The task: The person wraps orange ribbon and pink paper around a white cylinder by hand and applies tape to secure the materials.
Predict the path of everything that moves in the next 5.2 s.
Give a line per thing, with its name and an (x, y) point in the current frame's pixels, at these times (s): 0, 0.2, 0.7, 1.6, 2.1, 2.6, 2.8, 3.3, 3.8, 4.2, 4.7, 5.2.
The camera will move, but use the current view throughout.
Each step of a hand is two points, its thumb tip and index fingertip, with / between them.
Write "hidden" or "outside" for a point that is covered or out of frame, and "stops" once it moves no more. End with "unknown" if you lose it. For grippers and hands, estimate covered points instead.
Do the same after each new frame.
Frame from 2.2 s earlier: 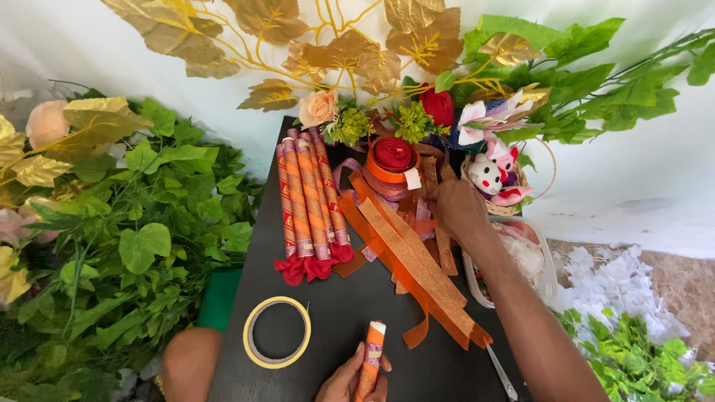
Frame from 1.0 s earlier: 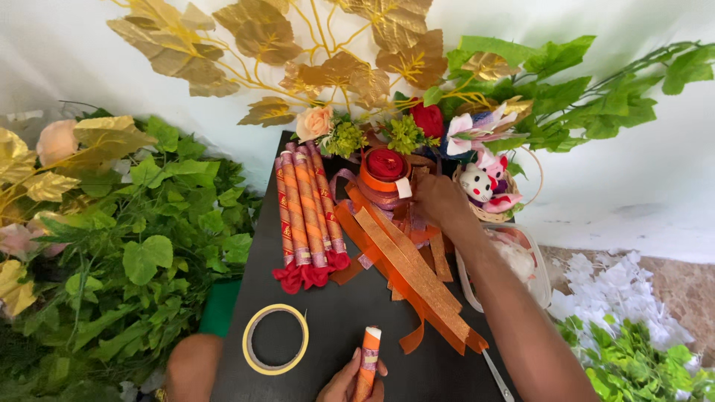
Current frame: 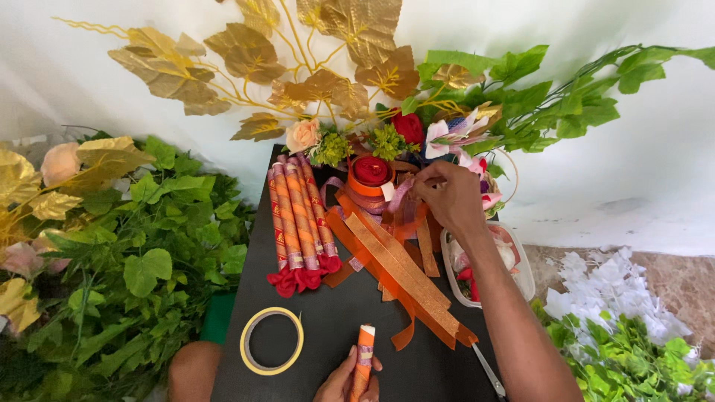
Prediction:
orange ribbon-wrapped white tube: (362, 372) (361, 371) (351, 372) (363, 370) (366, 373) (368, 379) (367, 378) (367, 381) (359, 384) (350, 392) outside outside
pink glitter ribbon strip: (401, 194) (399, 190) (401, 336) (420, 370) (419, 370) (418, 375) (414, 377) (409, 379) (409, 380) (402, 385) (395, 396) (343, 399)
left hand: (352, 350)/(380, 367) (353, 351)/(381, 368) (348, 336)/(373, 358) (392, 347)/(396, 347) (399, 356)/(388, 378) (399, 359)/(380, 381) (398, 362)/(372, 385) (400, 366)/(374, 390) (398, 368)/(369, 394) (394, 374)/(375, 386) (380, 385)/(357, 400) (328, 399)/outside
right hand: (419, 183)/(418, 187) (424, 188)/(424, 190) (409, 327)/(404, 324) (407, 349)/(408, 310) (408, 356)/(406, 323) (409, 360)/(403, 325) (408, 361)/(394, 331) (405, 367)/(392, 327) (404, 368)/(398, 352) (398, 373)/(396, 359) (390, 378)/(386, 362) (376, 382)/(370, 365)

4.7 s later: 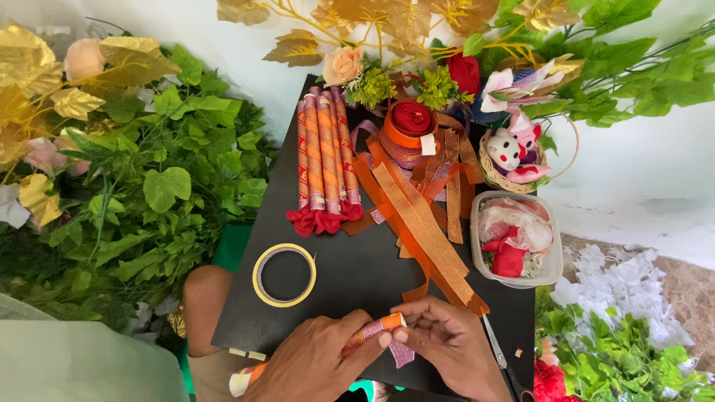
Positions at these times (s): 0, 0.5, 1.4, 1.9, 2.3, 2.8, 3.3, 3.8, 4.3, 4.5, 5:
orange ribbon-wrapped white tube: (340, 347) (290, 357) (160, 379) (185, 382) (267, 368) (280, 364) (280, 361) (286, 359) (293, 354) (312, 334) (326, 342)
pink glitter ribbon strip: (399, 349) (348, 344) (221, 335) (246, 342) (346, 359) (356, 363) (352, 356) (356, 353) (358, 348) (361, 333) (366, 332)
small piece of masking tape: (257, 356) (251, 359) (239, 364) (285, 387) (341, 396) (348, 372) (347, 353) (348, 353) (354, 343) (351, 319) (353, 310)
left hand: (388, 337)/(361, 347) (334, 342)/(306, 359) (204, 347)/(182, 381) (233, 352)/(217, 373) (333, 363)/(300, 372) (353, 362)/(312, 371) (352, 356)/(312, 369) (354, 352)/(318, 365) (356, 343)/(318, 365) (348, 319)/(316, 349) (343, 308)/(339, 345)
right hand: (397, 332)/(394, 317) (381, 333)/(377, 316) (263, 361)/(266, 358) (310, 383)/(316, 377) (369, 371)/(369, 380) (358, 357)/(359, 357) (362, 353)/(362, 329) (362, 354)/(352, 343) (364, 356)/(348, 322) (367, 347)/(359, 309) (364, 321)/(367, 337)

